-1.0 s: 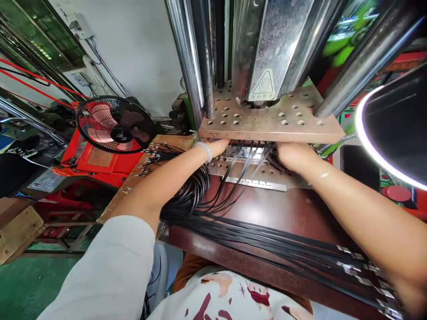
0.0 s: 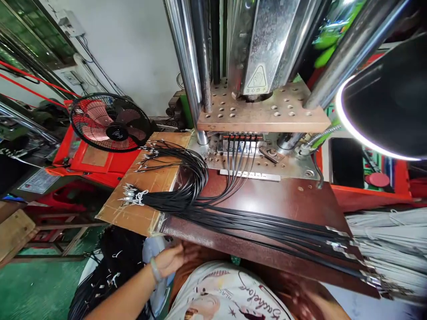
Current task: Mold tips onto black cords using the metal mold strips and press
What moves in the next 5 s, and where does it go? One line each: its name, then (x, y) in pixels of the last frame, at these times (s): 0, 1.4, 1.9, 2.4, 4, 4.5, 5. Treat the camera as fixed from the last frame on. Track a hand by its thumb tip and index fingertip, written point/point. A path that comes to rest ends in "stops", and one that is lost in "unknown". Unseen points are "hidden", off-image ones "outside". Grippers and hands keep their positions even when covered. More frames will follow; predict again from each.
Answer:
slotted metal mold strip: (250, 175) (248, 174) (269, 183) stops
bunch of black cords: hidden hidden (273, 221) (285, 209) (253, 206) (243, 186) (249, 191)
left hand: (185, 245)/(196, 244) (245, 234)/(251, 214) (249, 222)/(243, 215) (274, 227)/(263, 222) (280, 199)/(292, 202) (274, 181)/(272, 180) (270, 188)/(271, 186)
right hand: (297, 274)/(285, 277) (273, 182)/(270, 173) (356, 209)/(354, 191) (384, 230)/(377, 219) (267, 186)/(260, 176) (279, 199)/(280, 182) (265, 194)/(263, 197)

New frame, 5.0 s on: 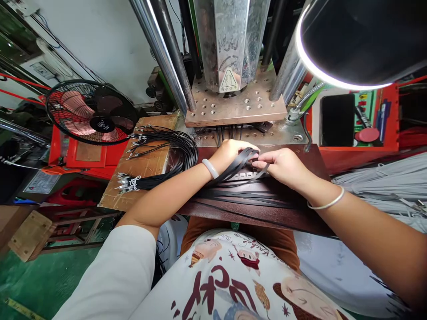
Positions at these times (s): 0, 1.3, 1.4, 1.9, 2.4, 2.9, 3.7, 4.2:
slotted metal mold strip: (244, 176) (258, 176) (256, 175) (251, 174) (259, 174) (260, 174) (252, 175) (254, 174)
bunch of black cords: (238, 164) (250, 204) (249, 203) (248, 200) (246, 201) (247, 200) (246, 200) (242, 202)
left hand: (256, 157)/(257, 155) (250, 175)/(251, 174) (244, 169)/(242, 170) (237, 167)/(249, 170) (235, 168)/(249, 171) (247, 178)/(253, 176) (233, 165)/(239, 166) (233, 169)/(239, 174)
right hand: (252, 164)/(252, 167) (276, 174)/(265, 170) (275, 173)/(266, 173) (275, 178)/(263, 177) (303, 169)/(301, 172) (285, 173)/(278, 172) (277, 176)/(274, 178) (276, 176)/(274, 179)

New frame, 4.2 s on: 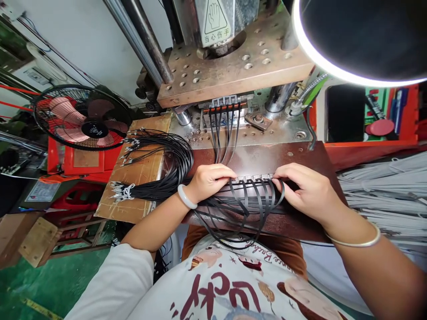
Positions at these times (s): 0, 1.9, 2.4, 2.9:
bunch of black cords: (223, 138) (206, 152) (245, 135) (237, 152)
left hand: (229, 175)/(236, 179) (217, 123)/(221, 138) (274, 103)/(261, 120) (253, 133)/(249, 133)

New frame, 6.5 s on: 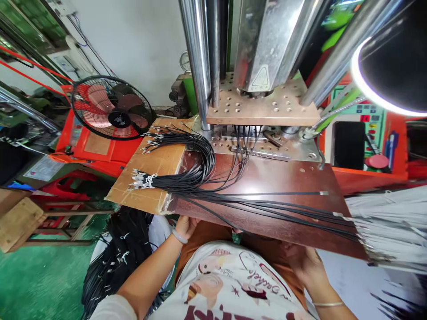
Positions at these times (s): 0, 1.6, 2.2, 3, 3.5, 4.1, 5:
slotted metal mold strip: (260, 156) (260, 156) (260, 156) (263, 167) (265, 175) (273, 177) (273, 175)
bunch of black cords: (280, 212) (248, 188) (245, 162) (254, 181) (261, 199) (272, 202) (269, 203)
left hand: (194, 205)/(194, 203) (287, 170)/(294, 175) (277, 152)/(278, 150) (273, 166)/(279, 166) (261, 168)/(264, 172) (264, 179)/(266, 179) (257, 164)/(259, 166)
right hand: (306, 237)/(288, 230) (266, 160)/(261, 157) (288, 194)/(281, 183) (272, 173)/(265, 175) (276, 175)/(269, 173) (286, 174)/(278, 171) (291, 175)/(289, 175)

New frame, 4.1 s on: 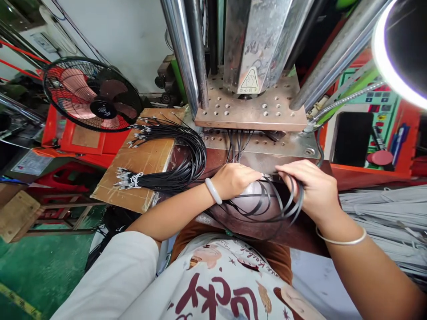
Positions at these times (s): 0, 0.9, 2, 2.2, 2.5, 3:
slotted metal mold strip: (266, 178) (264, 178) (275, 181) (267, 176) (267, 176) (260, 176)
left hand: (255, 180)/(259, 179) (247, 166)/(250, 167) (249, 176)/(248, 177) (244, 168)/(254, 161) (238, 160)/(244, 153) (244, 164)/(246, 156)
right hand: (279, 176)/(270, 173) (285, 177)/(282, 177) (330, 199)/(317, 191) (311, 172)/(300, 167) (295, 170)/(295, 169) (294, 175)/(283, 174)

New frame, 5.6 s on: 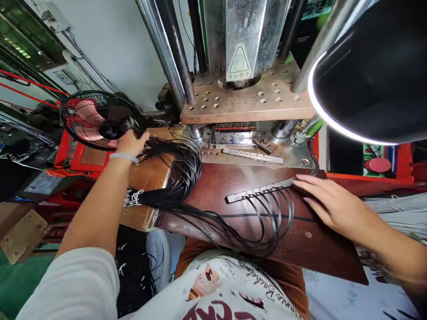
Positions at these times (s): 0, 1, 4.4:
slotted metal mold strip: (260, 190) (231, 132) hidden
bunch of black cords: (262, 224) (229, 171) hidden
left hand: (145, 117)/(153, 128) (219, 138)/(232, 130) outside
right hand: (307, 201)/(295, 189) (251, 139)/(239, 132) outside/(132, 277)

